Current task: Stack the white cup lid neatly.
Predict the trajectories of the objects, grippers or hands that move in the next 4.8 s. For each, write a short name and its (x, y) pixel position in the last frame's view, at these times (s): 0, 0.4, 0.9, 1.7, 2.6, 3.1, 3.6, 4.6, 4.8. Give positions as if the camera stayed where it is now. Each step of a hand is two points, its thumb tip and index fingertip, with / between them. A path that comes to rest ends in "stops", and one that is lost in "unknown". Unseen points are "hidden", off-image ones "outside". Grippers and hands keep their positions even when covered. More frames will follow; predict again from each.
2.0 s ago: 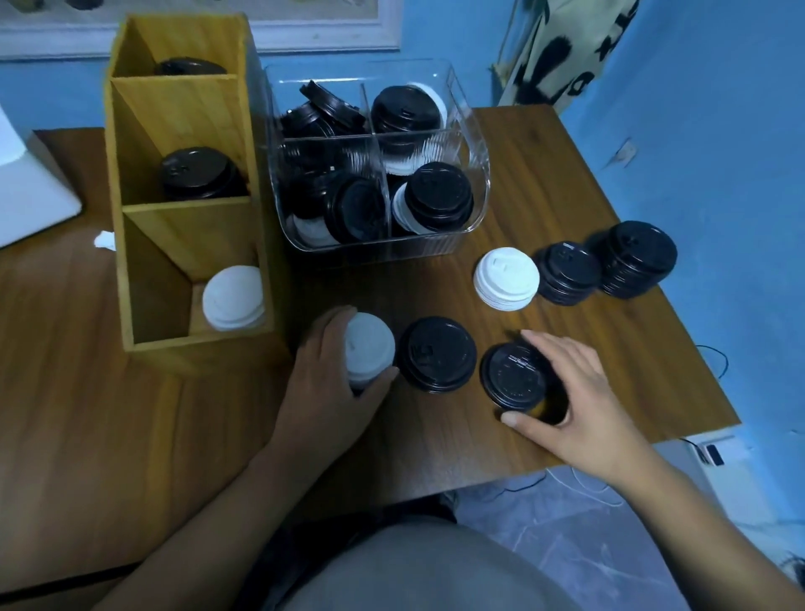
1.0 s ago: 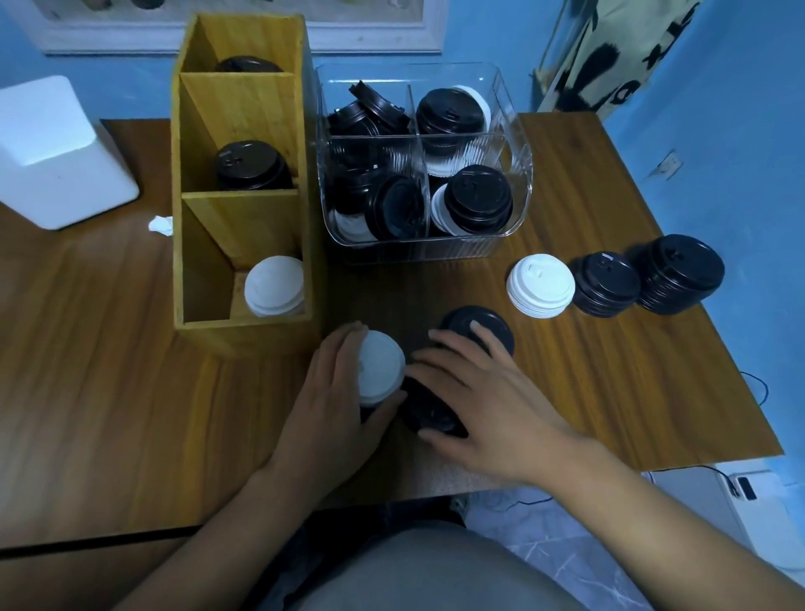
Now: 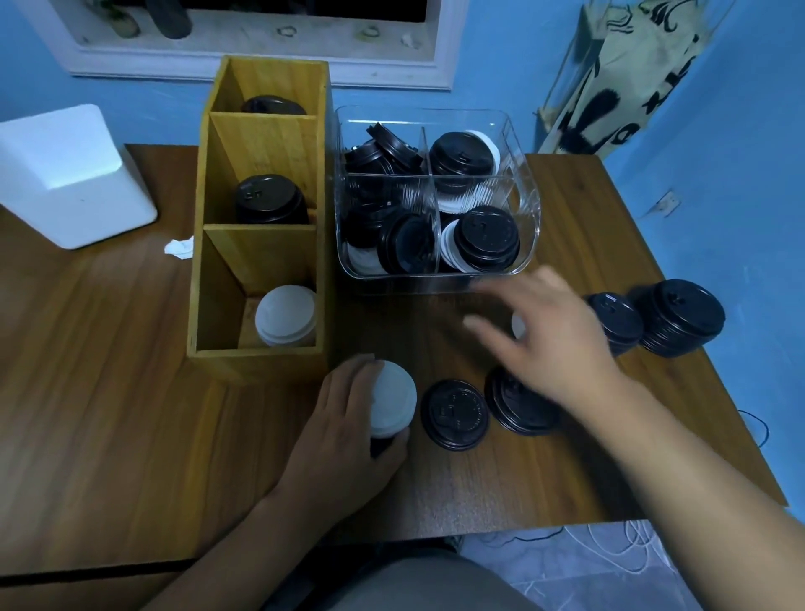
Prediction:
large black cup lid: (487, 234) (481, 229) (461, 408) (539, 371) stops
small black cup lid: hidden hidden (483, 242) (483, 242) (441, 342) (419, 345) (464, 361) (452, 411) (452, 410)
right hand: (466, 323)/(475, 281) (463, 245)/(483, 189) (454, 452)/(443, 379) (457, 337)/(464, 300) (429, 332)/(416, 310) (408, 371)/(415, 315) (464, 395)/(447, 325) (454, 444)/(428, 392) (455, 442)/(429, 389)

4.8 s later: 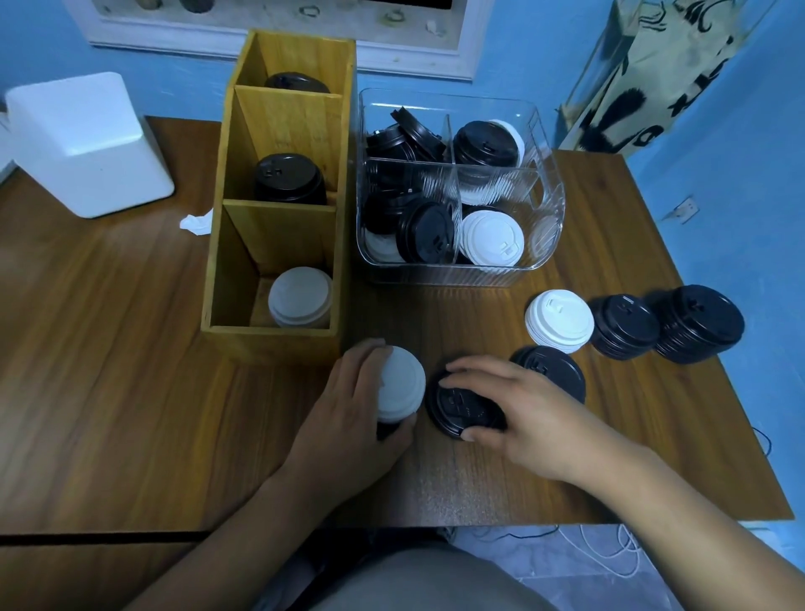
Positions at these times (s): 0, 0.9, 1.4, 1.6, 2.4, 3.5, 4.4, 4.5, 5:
large black cup lid: (552, 372) (525, 383) (526, 399) stops
small black nested cup lids: (426, 233) (426, 233) (423, 227) (420, 225) (476, 326) (532, 336) (486, 364) (488, 360) (460, 376)
right hand: (462, 434)/(440, 379) (512, 423)/(510, 389) (402, 248)/(431, 185) (400, 246)/(431, 180) (497, 353)/(453, 301) (536, 376)/(523, 300) (487, 401)/(479, 330) (491, 397)/(480, 326) (466, 404)/(444, 340)

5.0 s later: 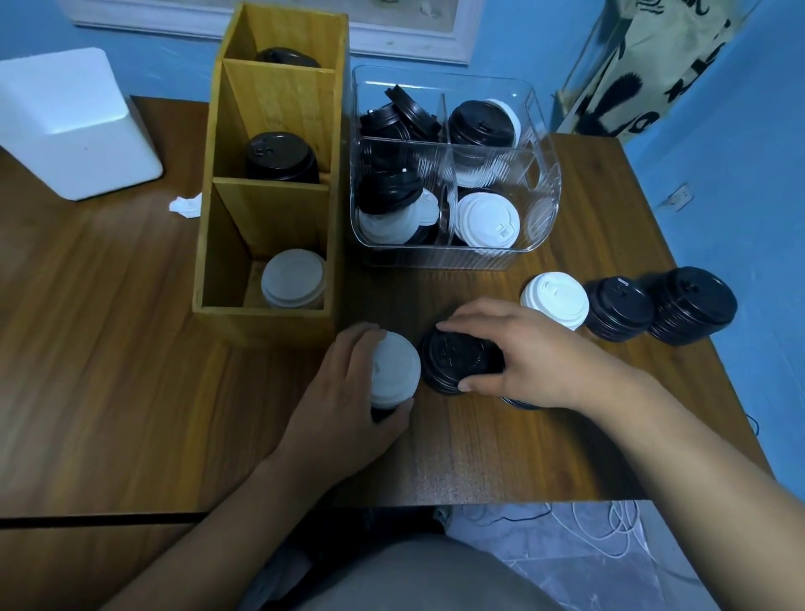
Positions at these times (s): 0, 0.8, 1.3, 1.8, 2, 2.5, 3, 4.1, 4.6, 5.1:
small black nested cup lids: (455, 358) (455, 374) stops
white cup lid: (488, 222) (488, 222) (472, 216) (438, 315) (439, 314) (443, 303) (428, 313) (386, 367) stops
white cup lid: hidden hidden hidden (479, 215) (479, 215) (479, 215) (479, 215) (479, 215) (470, 217) (425, 299)
left hand: (410, 403)/(384, 335) (407, 402)/(382, 337) (409, 403)/(382, 333) (411, 404)/(380, 332) (411, 404)/(378, 330) (403, 409)/(373, 323) (400, 408)/(365, 311) (406, 409)/(369, 318) (407, 411)/(369, 317) (411, 411)/(366, 311)
right hand: (461, 385)/(439, 321) (447, 412)/(437, 338) (469, 241)/(474, 196) (411, 307)/(447, 290) (436, 291)/(468, 275) (427, 326)/(448, 276) (420, 342)/(421, 276) (427, 257)/(431, 237) (475, 240)/(464, 193) (416, 338)/(420, 257)

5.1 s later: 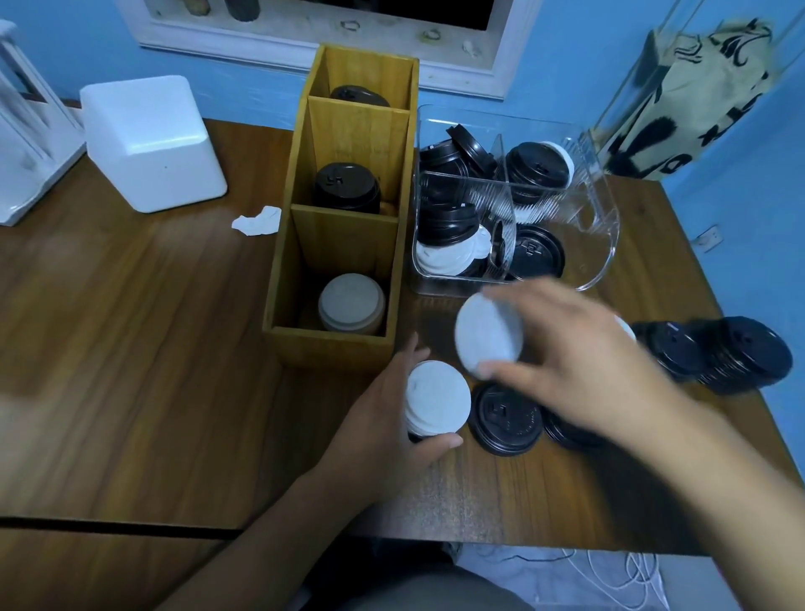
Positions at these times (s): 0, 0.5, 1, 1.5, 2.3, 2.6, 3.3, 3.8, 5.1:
white cup lid: (488, 334) (433, 400) (436, 398) (438, 396) stops
large black cup lid: (535, 253) (535, 253) (535, 253) (521, 243) (549, 243) (485, 329) (481, 326) (604, 367) (577, 425)
right hand: (480, 373)/(485, 293) (418, 432)/(413, 365) (417, 431)/(415, 365) (505, 270)/(532, 241) (585, 248)/(579, 259) (521, 317)/(506, 324) (463, 355)/(484, 283) (595, 413)/(592, 325) (573, 451)/(545, 374)

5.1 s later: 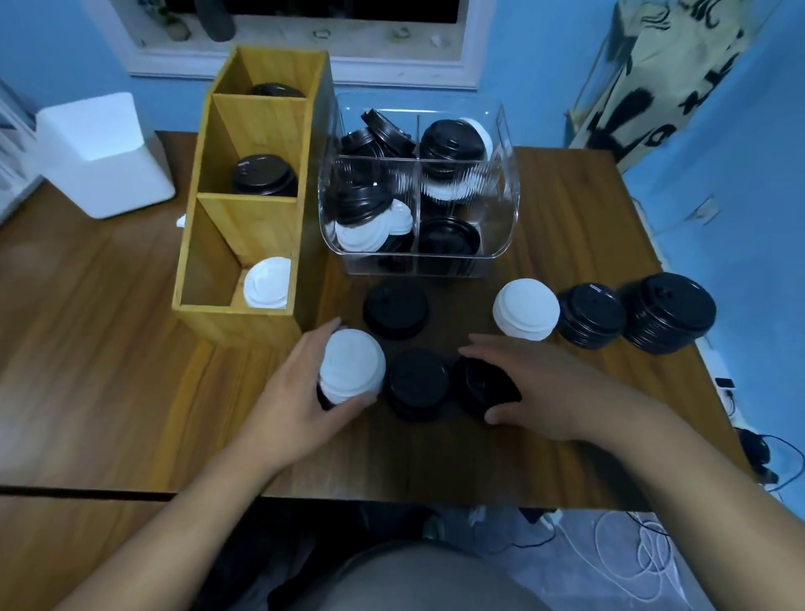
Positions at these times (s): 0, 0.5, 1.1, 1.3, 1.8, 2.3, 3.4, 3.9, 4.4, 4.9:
large black cup lid: (396, 309) (396, 309) (482, 325) (481, 377) (475, 382) (430, 373) stops
glossy large black cup lid: (449, 239) (449, 239) (449, 239) (449, 239) (449, 239) (449, 239) (412, 293) (407, 314) (394, 308) (395, 309)
right hand: (483, 412)/(457, 339) (417, 319)/(426, 276) (471, 350)/(483, 289) (473, 400)/(476, 335) (474, 413)/(472, 341) (457, 333)/(465, 290) (444, 268)/(430, 275) (416, 291)/(444, 278) (403, 311)/(420, 263) (381, 330)/(405, 277)

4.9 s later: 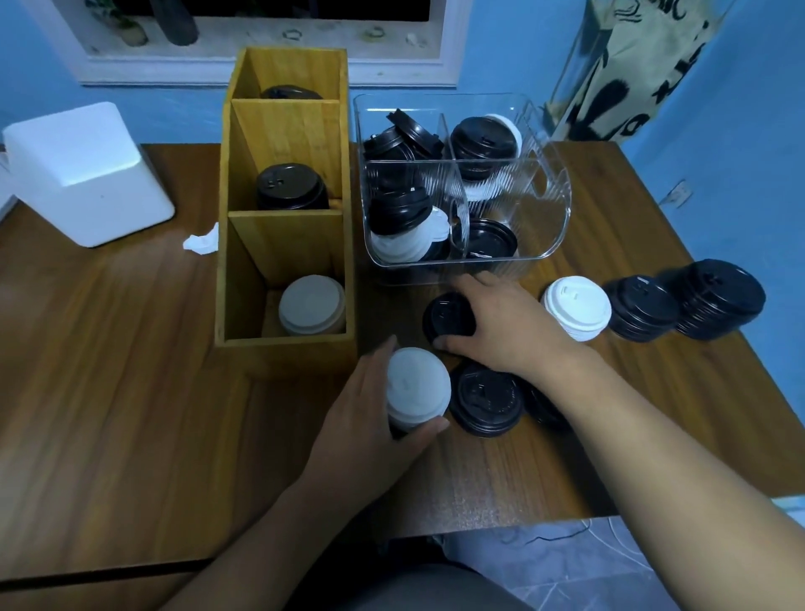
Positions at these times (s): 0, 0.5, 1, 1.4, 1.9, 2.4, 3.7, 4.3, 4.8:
glossy large black cup lid: (450, 320) (567, 369) (567, 389) (566, 389) (563, 383) (563, 383) (563, 383) hidden hidden
large black cup lid: (488, 241) (488, 241) (488, 241) (488, 241) (479, 225) (503, 203) (470, 323) (575, 360) (565, 384)
right hand: (435, 344)/(449, 284) (562, 407)/(541, 334) (560, 420)/(541, 348) (549, 414)/(531, 342) (470, 248)/(475, 233) (524, 196)/(506, 190) (462, 347)/(441, 284) (570, 400)/(547, 322) (562, 425)/(536, 353)

